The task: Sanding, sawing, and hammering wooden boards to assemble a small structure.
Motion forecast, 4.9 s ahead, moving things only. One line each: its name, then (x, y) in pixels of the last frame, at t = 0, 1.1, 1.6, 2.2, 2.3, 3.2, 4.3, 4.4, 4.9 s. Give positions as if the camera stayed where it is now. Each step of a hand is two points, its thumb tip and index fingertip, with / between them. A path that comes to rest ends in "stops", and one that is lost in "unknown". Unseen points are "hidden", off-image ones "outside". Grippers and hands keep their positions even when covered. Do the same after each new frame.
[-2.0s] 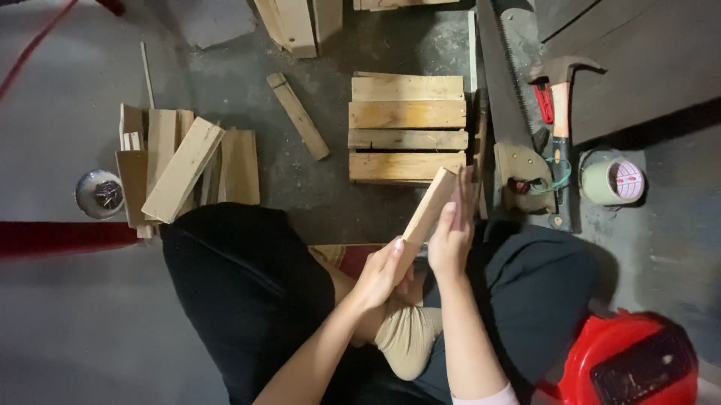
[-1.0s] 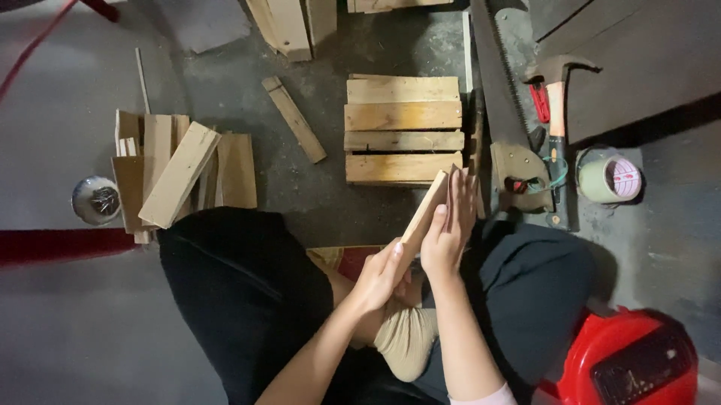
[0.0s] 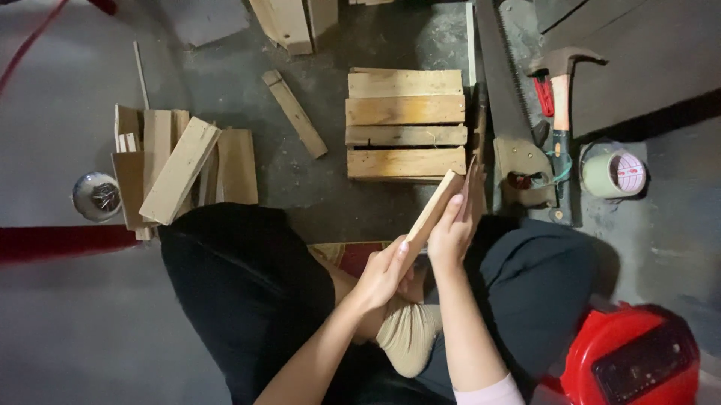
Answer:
wide light wooden board: (428, 218) (425, 216) (428, 215) (425, 215) (428, 217) (412, 203) (321, 139) (295, 127) (255, 128)
reddish sandpaper sheet: (467, 187) (456, 200) (464, 189) (460, 191) (464, 187) (435, 187) (392, 207) (368, 217) (344, 215)
left hand: (401, 244)/(417, 235) (400, 243)/(418, 236) (406, 245)/(421, 241) (407, 250)/(419, 239) (408, 250)/(420, 239) (396, 240)/(414, 235) (317, 180)/(320, 183) (294, 167)/(292, 169) (274, 144)/(239, 135)
right hand: (452, 195)/(465, 169) (446, 196)/(455, 176) (452, 181)/(461, 172) (451, 194)/(465, 165) (455, 190)/(469, 163) (428, 194)/(435, 165) (393, 213)/(394, 209) (381, 214)/(382, 207) (356, 222)/(358, 210)

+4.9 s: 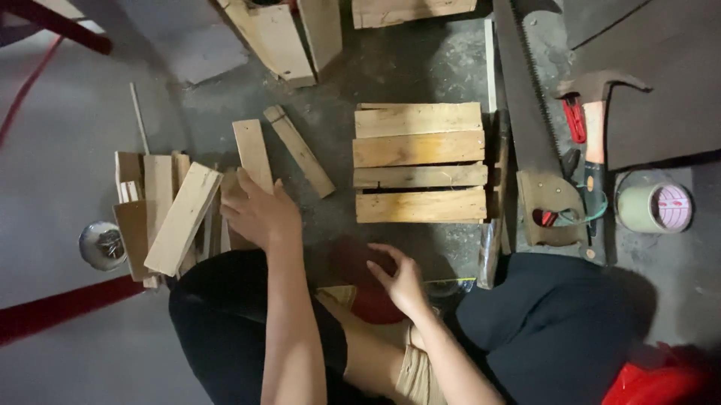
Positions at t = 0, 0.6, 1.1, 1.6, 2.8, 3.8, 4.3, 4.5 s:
narrow marked wooden strip: (300, 152) (295, 154) (296, 149) (318, 132) (270, 173) (407, 156) (395, 146) (392, 146)
left hand: (277, 181)/(241, 174) (322, 169)/(283, 163) (317, 169)/(285, 157) (337, 169)/(308, 153) (284, 188)/(255, 157) (372, 187)/(381, 158) (404, 155)/(395, 125) (413, 151)/(407, 124)
right hand: (368, 263)/(369, 248) (369, 261)/(366, 247) (374, 256)/(369, 248) (381, 249)/(377, 241) (579, 233)/(582, 223) (539, 220)/(547, 215) (519, 228)/(531, 214) (521, 225)/(530, 213)

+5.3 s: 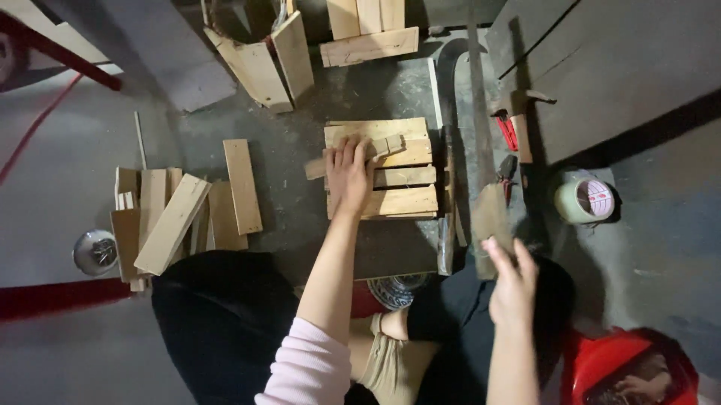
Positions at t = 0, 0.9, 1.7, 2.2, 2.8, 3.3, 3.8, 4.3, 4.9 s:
hand saw with wooden handle: (483, 146) (396, 173) (396, 178) (397, 177) (393, 182) (394, 185) (396, 173) stops
right hand: (486, 238)/(497, 232) (409, 271)/(413, 269) (404, 274)/(411, 269) (401, 278)/(406, 269) (389, 278)/(395, 284) (396, 280)/(402, 282) (396, 271)/(400, 276) stops

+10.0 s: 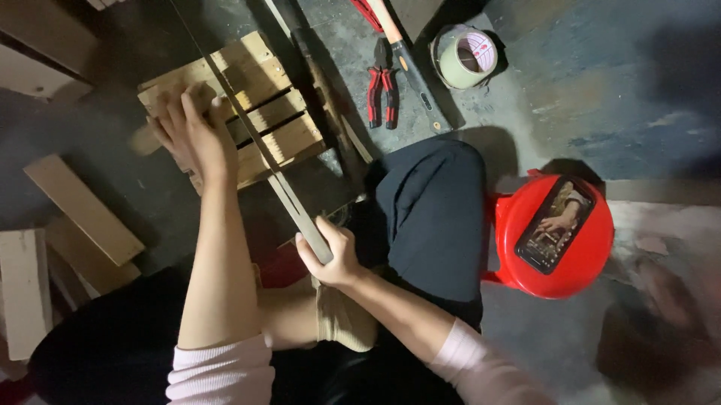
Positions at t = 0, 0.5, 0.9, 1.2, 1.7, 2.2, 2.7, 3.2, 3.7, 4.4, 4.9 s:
hand saw with wooden handle: (250, 126) (250, 131) (254, 142) (253, 141) (247, 141) (252, 143) (250, 137) (249, 130) (253, 133) (246, 128) (244, 123)
left hand: (214, 92)/(196, 88) (218, 102)/(192, 88) (222, 104)/(197, 100) (223, 106)/(198, 99) (221, 111)/(195, 101) (224, 111)/(202, 103) (221, 115)/(205, 108) (219, 100)/(198, 91) (219, 100)/(201, 91) (216, 100)/(198, 91) (219, 90)/(192, 90)

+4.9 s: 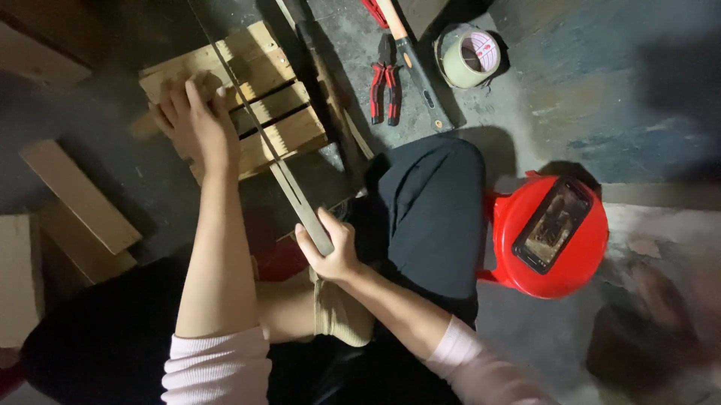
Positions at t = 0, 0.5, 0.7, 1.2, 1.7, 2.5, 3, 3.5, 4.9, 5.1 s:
narrow marked wooden strip: (188, 101) (187, 103) (184, 101) (187, 111) (185, 112) (188, 110) (184, 109) (186, 115) stops
hand saw with wooden handle: (252, 115) (253, 119) (254, 121) (251, 128) (254, 133) (255, 131) (244, 134) (253, 130) (249, 133) (261, 137)
left hand: (225, 80)/(197, 79) (217, 90)/(197, 79) (217, 92)/(195, 78) (221, 98)/(196, 86) (217, 98)/(194, 85) (221, 94)/(197, 87) (219, 97)/(194, 87) (222, 102)/(199, 93) stops
right hand: (297, 226)/(314, 241) (301, 230)/(310, 234) (302, 233)/(310, 237) (306, 236)/(313, 241) (312, 236)/(315, 238) (312, 231)/(317, 236) (306, 231)/(311, 238) (305, 230)/(314, 238) (304, 235)/(312, 246) (316, 243)/(321, 251)

